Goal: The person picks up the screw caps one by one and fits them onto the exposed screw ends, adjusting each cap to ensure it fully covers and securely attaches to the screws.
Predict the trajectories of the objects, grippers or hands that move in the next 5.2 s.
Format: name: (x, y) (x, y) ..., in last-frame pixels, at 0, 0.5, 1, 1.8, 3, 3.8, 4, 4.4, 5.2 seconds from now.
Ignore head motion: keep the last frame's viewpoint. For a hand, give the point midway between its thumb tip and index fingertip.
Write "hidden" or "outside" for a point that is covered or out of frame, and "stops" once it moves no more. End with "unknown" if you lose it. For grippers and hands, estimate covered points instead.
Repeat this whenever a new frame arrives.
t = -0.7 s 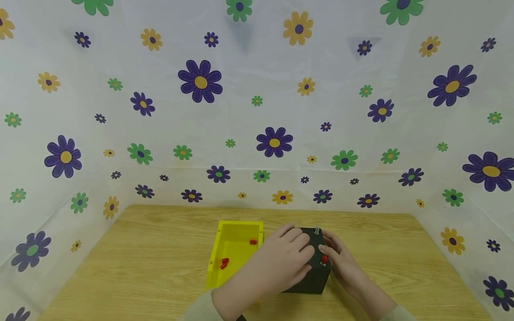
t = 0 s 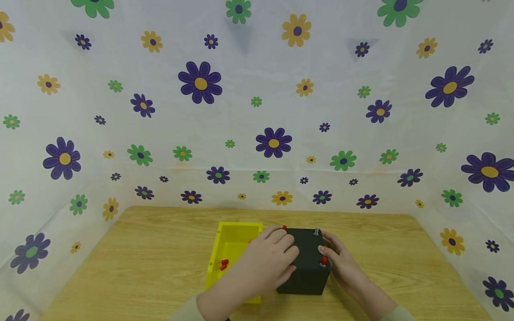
left hand: (284, 255) (276, 254) (268, 252) (257, 250) (243, 248) (233, 251) (229, 250) stops

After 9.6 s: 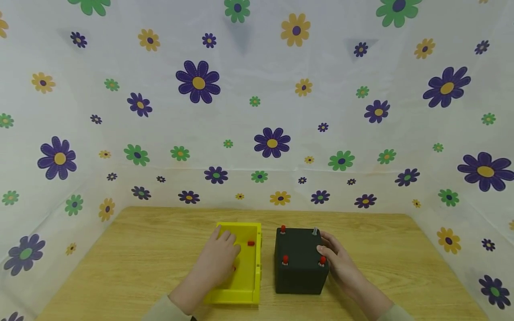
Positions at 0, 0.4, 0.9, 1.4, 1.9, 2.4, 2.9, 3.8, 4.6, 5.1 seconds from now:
small red screw cap: hidden hidden hidden hidden hidden (241, 242) (245, 239) (256, 233) (264, 229) (268, 227)
left hand: (228, 252) (229, 248) (229, 245) (229, 242) (231, 239) (234, 237) (239, 232) (250, 225) (257, 223) (261, 222)

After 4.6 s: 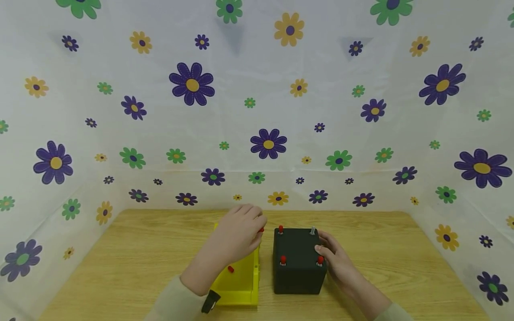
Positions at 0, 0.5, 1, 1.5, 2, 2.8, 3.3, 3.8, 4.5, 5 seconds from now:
small red screw cap: (261, 230) (266, 228) (270, 229) (277, 232) (281, 233) (285, 232) (287, 235) (293, 231) (297, 230) (298, 230)
left hand: (254, 225) (258, 223) (262, 223) (268, 228) (271, 228) (277, 226) (279, 228) (284, 226) (287, 224) (289, 225)

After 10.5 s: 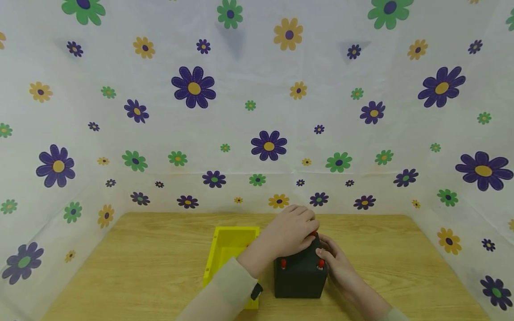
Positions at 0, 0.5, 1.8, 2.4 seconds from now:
left hand: (303, 227) (304, 231) (281, 243) (261, 245)

